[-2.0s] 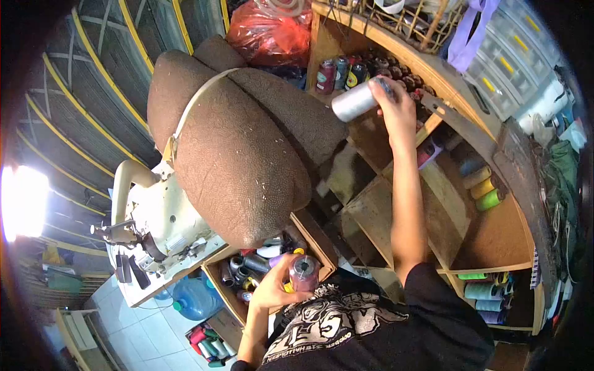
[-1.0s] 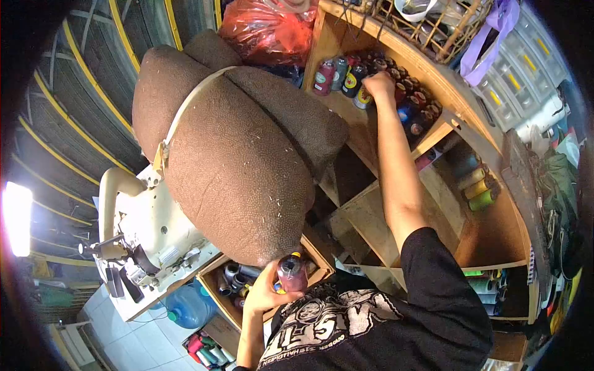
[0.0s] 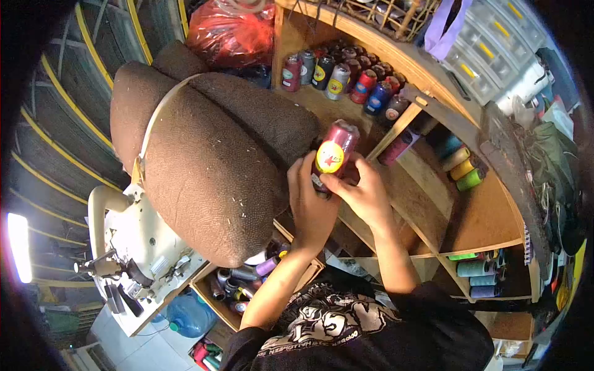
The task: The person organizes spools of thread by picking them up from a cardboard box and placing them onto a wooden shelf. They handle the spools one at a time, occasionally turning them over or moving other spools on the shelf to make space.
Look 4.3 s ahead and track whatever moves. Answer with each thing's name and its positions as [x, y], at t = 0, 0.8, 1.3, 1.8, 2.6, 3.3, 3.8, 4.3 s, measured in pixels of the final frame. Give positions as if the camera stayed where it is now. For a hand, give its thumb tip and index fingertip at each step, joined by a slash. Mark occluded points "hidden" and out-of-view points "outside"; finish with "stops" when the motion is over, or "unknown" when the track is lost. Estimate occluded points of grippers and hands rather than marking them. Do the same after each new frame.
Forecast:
maroon thread spool with yellow label: [335, 151] [353, 90] stops
grey thread spool with white label: hidden hidden hidden hidden hidden [303, 256] [347, 123] [312, 77]
dark grey thread spool: hidden hidden hidden hidden [245, 306] [297, 277] [300, 271] [291, 271]
left hand: [334, 182]/[315, 153] [311, 246]/[294, 221] [273, 273]/[269, 265] [244, 274]/[238, 259] [261, 312]/[244, 301] [301, 298]/[305, 268] [304, 294]/[310, 260] [301, 293]/[301, 260]
right hand: [327, 178]/[334, 157] [344, 98]/[364, 89] [342, 111]/[361, 97] [273, 260]/[270, 255] [257, 254]/[248, 241] [314, 276]/[311, 246] [333, 144]/[345, 126] [304, 91]/[321, 80]

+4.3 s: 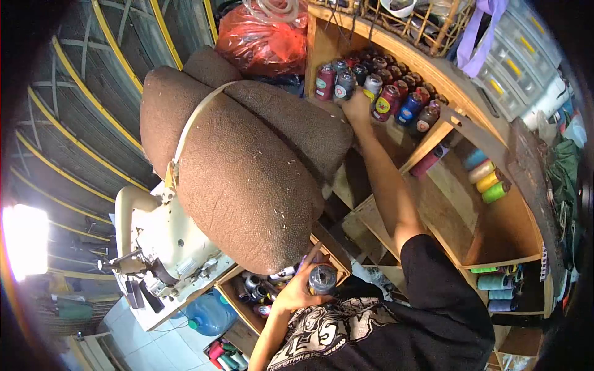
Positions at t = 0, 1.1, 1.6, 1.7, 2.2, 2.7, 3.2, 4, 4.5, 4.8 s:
dark grey thread spool: [322, 279] [368, 212] [395, 119] [398, 117] stops
black thread spool: hidden hidden hidden hidden hidden hidden hidden [261, 289] [298, 287] [363, 218]
white thread spool with black label: hidden hidden hidden hidden hidden hidden hidden [297, 284] [344, 260] [369, 262]
left hand: [329, 300]/[332, 268] [367, 234]/[354, 200] [402, 134]/[386, 110] [402, 134]/[390, 109] [400, 129]/[388, 115] [400, 130]/[387, 117] [322, 266]/[319, 262] [255, 284]/[261, 288] [307, 310]/[301, 287] [370, 245]/[349, 214]
right hand: [337, 100]/[354, 90] [376, 222]/[383, 191] [391, 207]/[401, 185] [389, 216]/[397, 196] [389, 214]/[390, 197] [386, 220]/[386, 206] [329, 269]/[324, 263] [306, 284]/[299, 277] [351, 269]/[337, 256] [365, 254]/[357, 241]

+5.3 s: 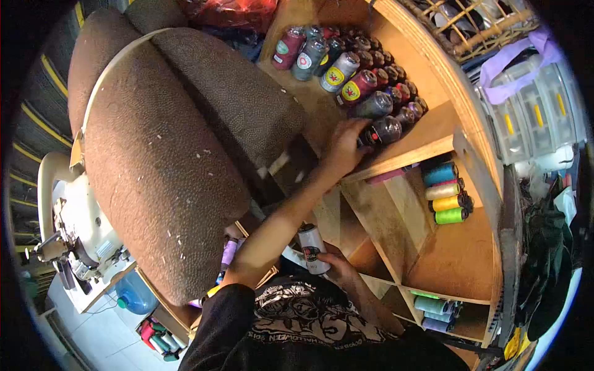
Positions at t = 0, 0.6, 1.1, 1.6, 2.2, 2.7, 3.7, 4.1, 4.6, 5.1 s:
white thread spool with black label: [313, 249] [307, 248] [312, 243] [328, 203] [328, 77] stops
white thread spool with black label: hidden hidden hidden hidden hidden hidden [175, 265] [168, 324] [148, 317] [103, 300]
dark brown thread spool with yellow label: hidden hidden hidden hidden hidden hidden hidden [188, 337] [174, 363] [149, 365]
brown thread spool with yellow label: hidden hidden hidden hidden hidden hidden hidden [192, 276] [231, 292] [335, 112]
left hand: [368, 147]/[369, 120] [361, 142]/[365, 131] [363, 135]/[363, 127] [333, 201]/[323, 166] [309, 250]/[293, 214] [248, 279]/[246, 261] [176, 272]/[167, 259] [167, 331]/[159, 328] [131, 338]/[136, 314] [96, 331]/[103, 292]
right hand: [318, 255]/[308, 245] [308, 252]/[301, 240] [318, 249]/[305, 231] [334, 216]/[328, 196] [315, 84]/[338, 76] [314, 88]/[341, 84] [247, 266]/[243, 255] [191, 292]/[199, 274] [243, 299]/[229, 291] [322, 116]/[346, 105]

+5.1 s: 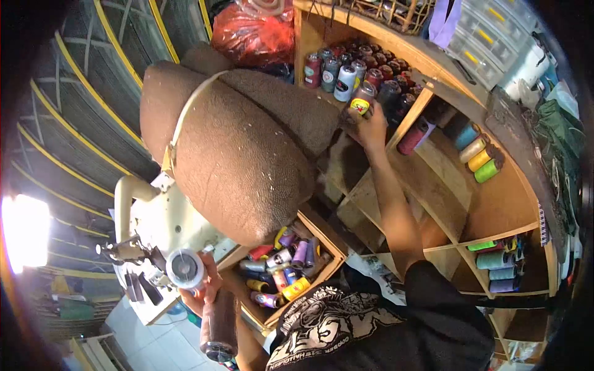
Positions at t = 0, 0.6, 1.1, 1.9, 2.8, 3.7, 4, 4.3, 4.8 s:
white thread spool with black label: [185, 269] [201, 253] [309, 207] [375, 107] stops
dark brown thread spool with yellow label: [220, 325] [230, 314] [331, 285] [278, 300] [313, 198] [373, 104] [373, 118] [387, 119] [396, 116]
brown thread spool with yellow label: [358, 104] [362, 92] stops
left hand: [173, 288]/[188, 257] [184, 272]/[198, 244] [326, 237]/[284, 189] [238, 246]/[217, 227] [240, 196]/[223, 181] [340, 267]/[338, 238] [323, 278]/[319, 252] [296, 264]/[289, 245] [258, 276]/[256, 267]
right hand: [350, 109]/[365, 98] [352, 103]/[373, 93] [355, 196]/[340, 173] [377, 93]/[376, 89] [336, 212]/[336, 171] [382, 101]/[390, 85] [373, 114]/[381, 104] [395, 108]/[395, 104] [381, 135]/[384, 126]

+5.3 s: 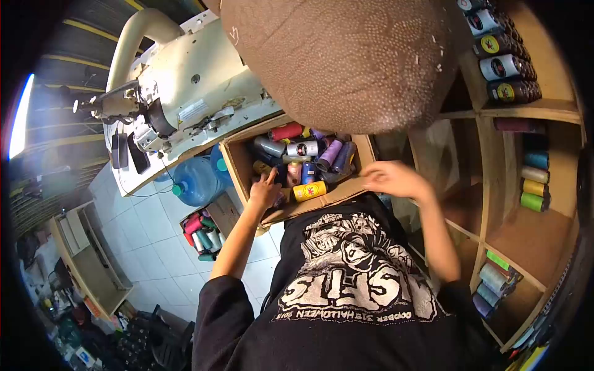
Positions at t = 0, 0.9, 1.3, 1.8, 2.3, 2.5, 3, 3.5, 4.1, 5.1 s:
lavender thread spool with 88 label: [274, 197] [273, 186] [220, 142] [233, 146] [521, 30] [545, 57] [540, 126] [491, 25] [478, 18] [478, 18]
yellow thread spool: [309, 191] [487, 145] [508, 13] [463, 1] stops
left hand: [274, 197]/[277, 187] [256, 238]/[242, 96] [192, 174]/[185, 111] [209, 176]/[197, 116] [556, 112]/outside unknown
right hand: [366, 189]/[364, 177] [498, 164]/[501, 120] unknown

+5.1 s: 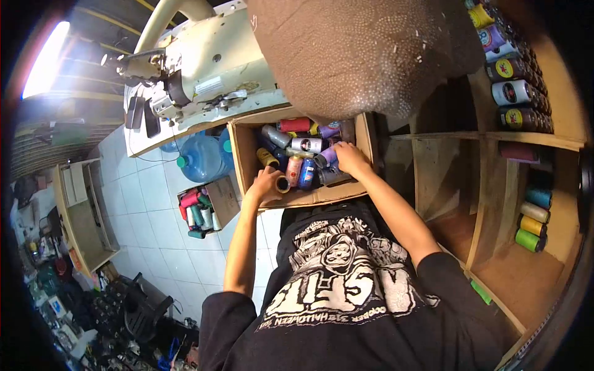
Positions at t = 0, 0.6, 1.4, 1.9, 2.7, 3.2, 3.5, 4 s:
yellow thread spool: [278, 183] [274, 182] [381, 188] [362, 178] [419, 158] [440, 157] [534, 123] [509, 88]
navy thread spool with yellow label: [334, 174] [334, 173] [527, 98] [494, 60] [503, 64] stops
left hand: [280, 192]/[283, 176] [270, 178]/[284, 165] [382, 198]/[402, 171] [364, 185]/[382, 157] [406, 153]/[416, 128] [407, 158]/[409, 133] [412, 161]/[405, 124] [382, 158]/[376, 126]
right hand: [341, 157]/[337, 149] [341, 186]/[344, 163] [529, 96]/[545, 99] [497, 57]/[509, 51] [418, 179]/[409, 163] [455, 174]/[461, 148] [520, 122]/[530, 119] [508, 79]/[521, 88]

